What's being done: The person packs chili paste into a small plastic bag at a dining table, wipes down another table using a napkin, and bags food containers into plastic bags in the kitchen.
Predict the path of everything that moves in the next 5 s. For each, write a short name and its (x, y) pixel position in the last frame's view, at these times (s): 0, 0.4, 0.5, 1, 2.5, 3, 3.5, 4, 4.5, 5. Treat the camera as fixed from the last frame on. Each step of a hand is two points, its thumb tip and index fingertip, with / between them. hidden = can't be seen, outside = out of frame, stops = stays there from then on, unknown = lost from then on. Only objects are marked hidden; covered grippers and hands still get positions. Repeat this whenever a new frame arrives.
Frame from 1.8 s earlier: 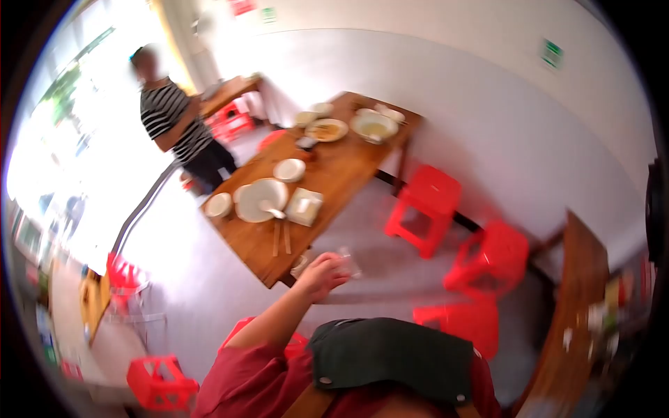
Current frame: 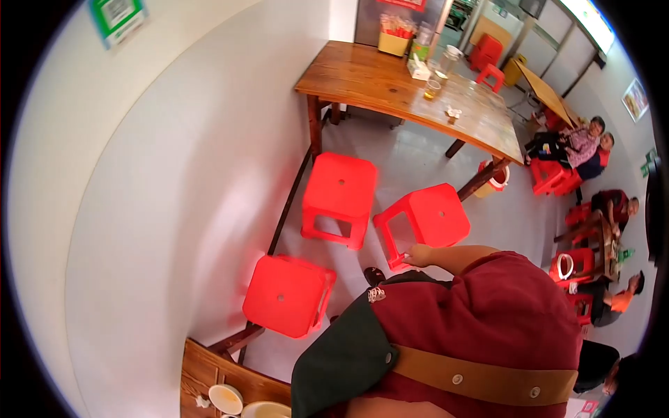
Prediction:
small plastic bag of chili paste: hidden (443, 242) (455, 236) hidden hidden (494, 149) (500, 167) (497, 189) (493, 255) (379, 417)
clear plastic cup of tea: (432, 89) (432, 89) (432, 89) (432, 89) (447, 91) (490, 144) (497, 163) (495, 185) (502, 247) outside
white paper napkin: hidden hidden hidden hidden (399, 50) (429, 91) (457, 122) (458, 116) (458, 134) (498, 271)
soft pack of tissues: (418, 68) (418, 68) (418, 68) (418, 68) (396, 58) (393, 61) (393, 61) (393, 61) hidden hidden

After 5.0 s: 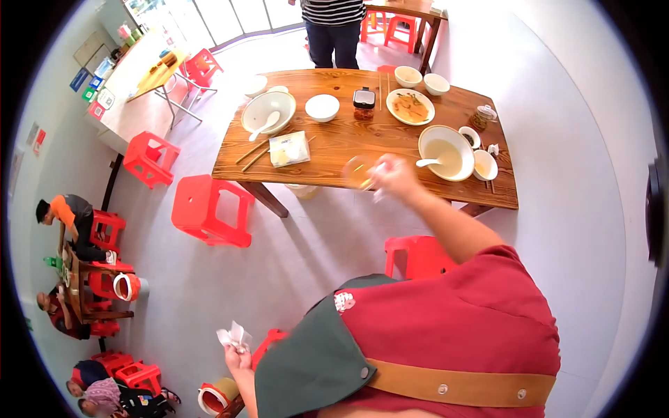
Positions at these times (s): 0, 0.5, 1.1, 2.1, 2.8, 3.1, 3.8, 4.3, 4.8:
small plastic bag of chili paste: (379, 192) (326, 203) (270, 215) hidden hidden hidden (240, 208) (231, 190) (174, 182)
clear plastic cup of tea: (361, 172) (464, 144) hidden hidden hidden hidden hidden hidden hidden
white paper napkin: (234, 336) (245, 290) (226, 223) hidden hidden hidden hidden hidden hidden
left hand: (234, 342)/(228, 332) (241, 288)/(239, 281) (220, 226)/(211, 216) (287, 200)/(286, 201) (281, 226)/(281, 227) (225, 260)/(227, 263) (202, 293)/(205, 294) (191, 274)/(192, 274) (184, 183)/(183, 179)
right hand: (371, 172)/(375, 171) (469, 147)/(467, 147) (269, 208)/(274, 205) (345, 229)/(351, 232) (336, 234)/(342, 238) (304, 230)/(305, 233) (237, 203)/(243, 204) (227, 182)/(230, 186) (175, 179)/(170, 174)

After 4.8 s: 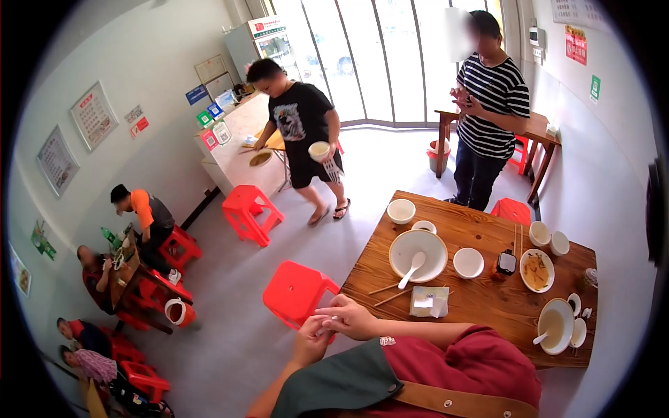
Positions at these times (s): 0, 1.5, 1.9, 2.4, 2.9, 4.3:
small plastic bag of chili paste: (322, 323) (346, 342) (300, 338) (213, 341) (169, 334) hidden
left hand: (332, 327)/(332, 320) (342, 342)/(344, 342) (300, 341)/(303, 339) (212, 343)/(215, 342) (167, 337)/(169, 337) unknown
right hand: (328, 324)/(320, 314) (346, 338)/(348, 336) (301, 336)/(302, 331) (211, 338)/(210, 337) (166, 334)/(166, 332) unknown

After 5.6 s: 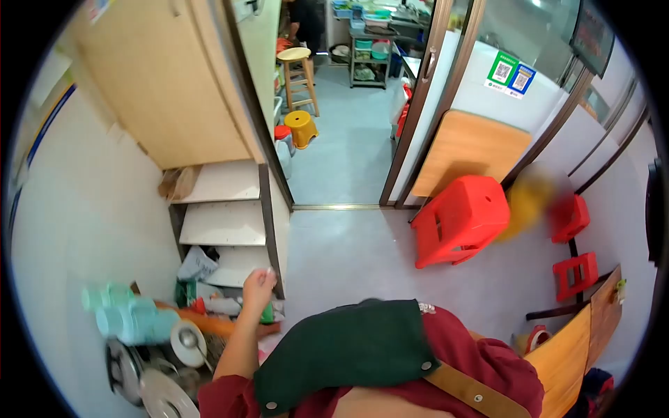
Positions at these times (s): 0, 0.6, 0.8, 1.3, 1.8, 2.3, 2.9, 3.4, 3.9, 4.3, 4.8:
small plastic bag of chili paste: (270, 273) (296, 95) (305, 78) (394, 55) (428, 68) stops
large clear plastic carrier bag: hidden hidden hidden (401, 113) (378, 149) (411, 47) (449, 49) (458, 47) (471, 65) (466, 60) (460, 66)
left hand: (271, 276)/(269, 279) (291, 89)/(296, 92) (302, 74)/(304, 76) (395, 53)/(396, 54) (412, 57)/(416, 60) (412, 37)/(414, 40) (445, 40)/(448, 41) (468, 54)/(471, 52) (472, 56)/(476, 58) (466, 50)/(470, 53) (471, 54)/(475, 51)
right hand: (433, 332)/(436, 333) (356, 115)/(357, 118) (348, 84)/(348, 88) (395, 106)/(394, 107) (372, 144)/(371, 145) (412, 36)/(411, 37) (443, 39)/(443, 41) (457, 40)/(456, 41) (454, 69)/(455, 72) (455, 51)/(456, 52) (448, 62)/(452, 66)

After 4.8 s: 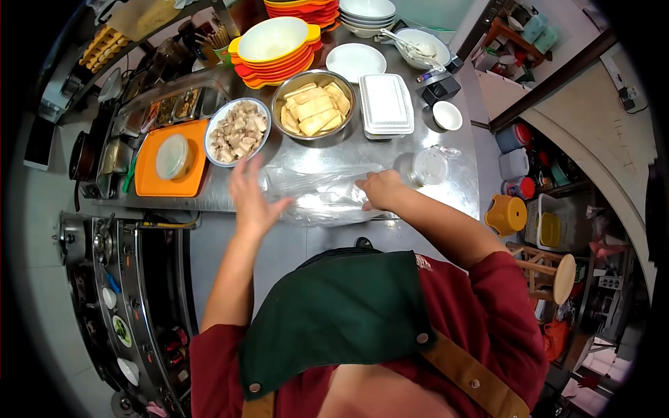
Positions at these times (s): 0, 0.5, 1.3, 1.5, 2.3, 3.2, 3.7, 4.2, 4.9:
large clear plastic carrier bag: (319, 194) (347, 183) (352, 182) (358, 176) (365, 184) (365, 184) (344, 167) (368, 147) (399, 144)
white takeaway boxes: (387, 103) (387, 103) (387, 103) (387, 103) (390, 100) (356, 164) (368, 164) stops
left hand: (280, 183)/(267, 165) (334, 192)/(343, 162) (342, 185)/(341, 157) (361, 152)/(365, 147) (386, 110)/(381, 118) (358, 197)/(361, 199) (286, 155)/(286, 157) (291, 104)/(307, 100) (315, 139)/(316, 117)
right hand: (368, 201)/(361, 181) (380, 185)/(375, 185) (376, 178)/(375, 177) (376, 179)/(375, 180) (399, 105)/(395, 105) (359, 160)/(341, 155) (403, 133)/(400, 127) (428, 114)/(425, 100) (441, 182)/(442, 177)

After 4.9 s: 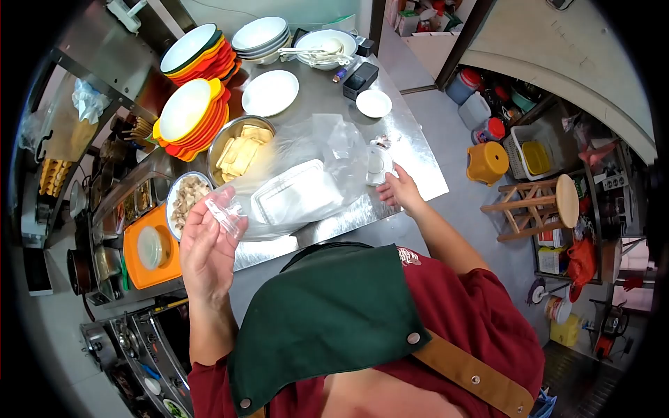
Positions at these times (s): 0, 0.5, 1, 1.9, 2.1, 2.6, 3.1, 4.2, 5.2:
small plastic bag of chili paste: (382, 142) (382, 142) (382, 142) (382, 142) (379, 154) hidden hidden hidden (497, 132)
large clear plastic carrier bag: (303, 176) (288, 177) (288, 182) (303, 170) (304, 175) (295, 179) (289, 191) stops
round lidded plastic soup container: (378, 166) (392, 151) (267, 186) (285, 191) (285, 191) (285, 191) (285, 191) hidden hidden
left hand: (213, 221)/(214, 194) (224, 224)/(212, 195) (233, 232)/(211, 217) (305, 203)/(283, 176) (265, 196)/(247, 184) (235, 234)/(221, 196) (198, 235)/(187, 208) (496, 178)/(493, 173) (580, 138)/(572, 131)
right hand: (388, 175)/(391, 167) (420, 159)/(409, 146) (299, 183)/(286, 170) (377, 148)/(379, 135) (380, 153)/(380, 140) (341, 165)/(337, 150) (336, 201)/(347, 158) (585, 244)/(587, 244) (607, 149)/(608, 149)

